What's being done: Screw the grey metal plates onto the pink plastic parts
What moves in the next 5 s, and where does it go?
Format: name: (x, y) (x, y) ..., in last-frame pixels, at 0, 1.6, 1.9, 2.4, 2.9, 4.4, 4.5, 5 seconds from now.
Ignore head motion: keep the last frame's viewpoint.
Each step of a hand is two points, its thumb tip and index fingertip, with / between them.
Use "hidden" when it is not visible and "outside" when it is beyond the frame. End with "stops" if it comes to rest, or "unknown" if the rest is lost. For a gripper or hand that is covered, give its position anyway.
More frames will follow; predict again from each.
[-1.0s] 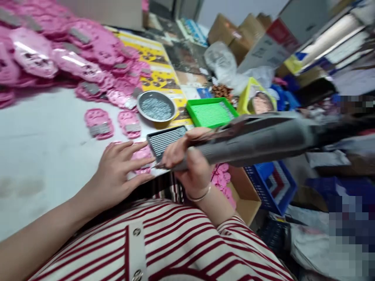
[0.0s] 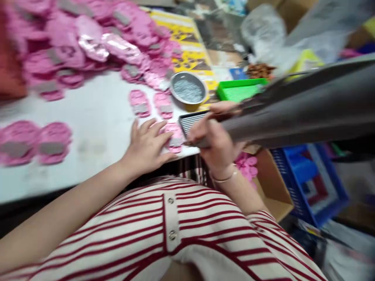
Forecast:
grey electric screwdriver: (287, 113) (204, 107) (208, 127) (210, 127) (210, 127) (228, 119) (233, 118) (235, 116)
left hand: (173, 152)/(170, 137) (172, 150)/(171, 134) (151, 142)/(153, 130) (156, 143)/(153, 140) (154, 145)/(154, 140) (156, 140)/(157, 138) stops
right hand: (200, 121)/(206, 107) (170, 110)/(176, 97) (207, 112)/(207, 111) (207, 115)/(206, 107) (206, 117)/(206, 107) (216, 110)/(217, 101) (219, 107)/(223, 101) (210, 114)/(213, 104)

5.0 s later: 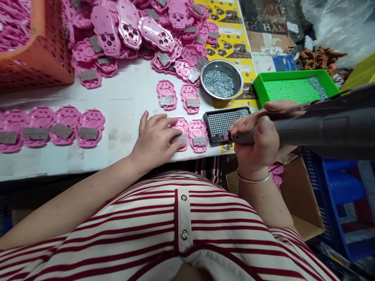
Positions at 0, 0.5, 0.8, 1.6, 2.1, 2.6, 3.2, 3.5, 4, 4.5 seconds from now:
grey electric screwdriver: (305, 127) (296, 123) (293, 123) (252, 125) (247, 113) (245, 108) (276, 119) (291, 123) (288, 128) (240, 126)
left hand: (184, 139)/(183, 136) (184, 140)/(182, 136) (183, 139)/(182, 135) (183, 138)/(183, 133) (182, 136)/(184, 134) (182, 137)/(184, 134) (182, 138)/(184, 135) (182, 139)/(184, 135) (183, 139)/(184, 135) (185, 147)/(183, 131)
right hand: (262, 119)/(268, 106) (257, 120)/(261, 104) (254, 119)/(257, 104) (226, 122)/(229, 98) (210, 114)/(217, 95) (201, 108)/(206, 91) (246, 109)/(253, 89) (259, 114)/(263, 100) (264, 118)/(270, 101) (204, 128)/(211, 104)

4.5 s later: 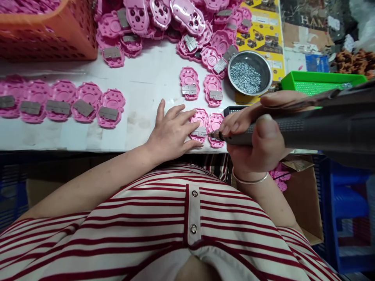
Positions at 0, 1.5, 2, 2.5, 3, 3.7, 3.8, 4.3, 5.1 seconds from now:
grey electric screwdriver: (302, 126) (302, 139) (290, 122) (287, 117) (296, 117) (345, 135) (345, 135) (326, 149) (285, 123)
left hand: (200, 142)/(200, 125) (204, 143)/(202, 135) (201, 140)/(203, 128) (200, 139)/(203, 129) (200, 138)/(203, 129) (201, 140)/(200, 131) (202, 140)/(200, 131) (216, 145)/(220, 132) (202, 140)/(201, 128)
right hand: (250, 124)/(264, 99) (264, 137)/(276, 106) (246, 121)/(251, 94) (238, 120)/(245, 92) (242, 123)/(250, 95) (314, 117)/(318, 105) (309, 117)/(315, 103) (314, 117)/(319, 90) (238, 122)/(249, 94)

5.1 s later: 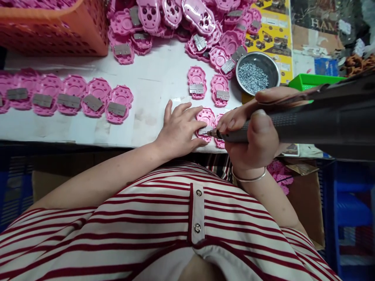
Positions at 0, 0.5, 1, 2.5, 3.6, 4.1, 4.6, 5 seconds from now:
grey electric screwdriver: (299, 123) (294, 116) hidden (316, 138) (294, 88) (316, 110) (341, 135) (363, 157)
pink plastic part with metal plate: (205, 126) (205, 125) (204, 126) (206, 126) (204, 125) (204, 126) (204, 118) (202, 125)
left hand: (206, 140)/(206, 128) (205, 139)/(206, 129) (205, 139)/(206, 128) (214, 142)/(212, 140) (208, 140)/(206, 127) (207, 137)/(206, 127) (221, 153)/(227, 126) (218, 152)/(216, 135)
right hand: (250, 122)/(262, 94) (234, 112)/(241, 94) unknown

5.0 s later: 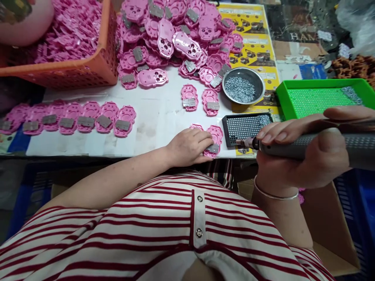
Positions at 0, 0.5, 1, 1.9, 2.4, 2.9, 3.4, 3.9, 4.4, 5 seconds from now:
grey electric screwdriver: (313, 146) (326, 148) (332, 149) (335, 136) (319, 128) (317, 134) (310, 134) (298, 122) (295, 120) (293, 120)
pink plastic part with metal plate: (213, 141) (208, 112) hidden hidden hidden hidden hidden hidden hidden hidden
pink plastic part with metal plate: (197, 133) (187, 108) hidden hidden hidden hidden hidden hidden hidden hidden
pink plastic part with metal plate: (189, 98) (189, 98) (187, 95) (186, 118) (189, 120) stops
pink plastic part with metal plate: (210, 101) (210, 101) (210, 104) (204, 131) (207, 134) (212, 136) stops
left hand: (213, 157)/(211, 142) (207, 129)/(208, 112) (216, 117)/(216, 98) (208, 145)/(206, 131) (211, 149)/(208, 135) (216, 150)/(213, 137) (217, 144)/(214, 137) (217, 143)/(214, 137) (216, 141)/(213, 137) (212, 141)/(214, 136)
right hand: (320, 134)/(333, 115) (349, 139)/(298, 145) (326, 139)/(333, 132) (288, 129)/(303, 108) (273, 123)/(281, 105) (286, 122)/(294, 104) (282, 126)/(295, 102) (269, 121)/(279, 98) (266, 116)/(275, 97) (266, 115)/(271, 98)

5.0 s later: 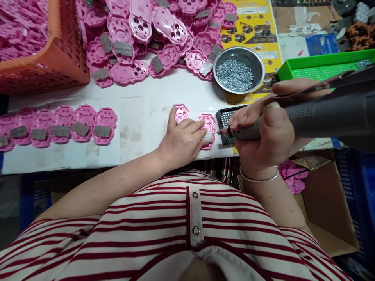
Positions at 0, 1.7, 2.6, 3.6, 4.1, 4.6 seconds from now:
grey electric screwdriver: (305, 117) (321, 124) (324, 119) hidden hidden hidden
left hand: (207, 138)/(208, 132) (206, 136)/(204, 132) (210, 139)/(206, 134) (221, 140)/(219, 141) (218, 138)/(215, 141) (218, 140)/(214, 142)
right hand: (266, 112)/(273, 86) (275, 117)/(280, 85) (272, 115)/(289, 88) unknown

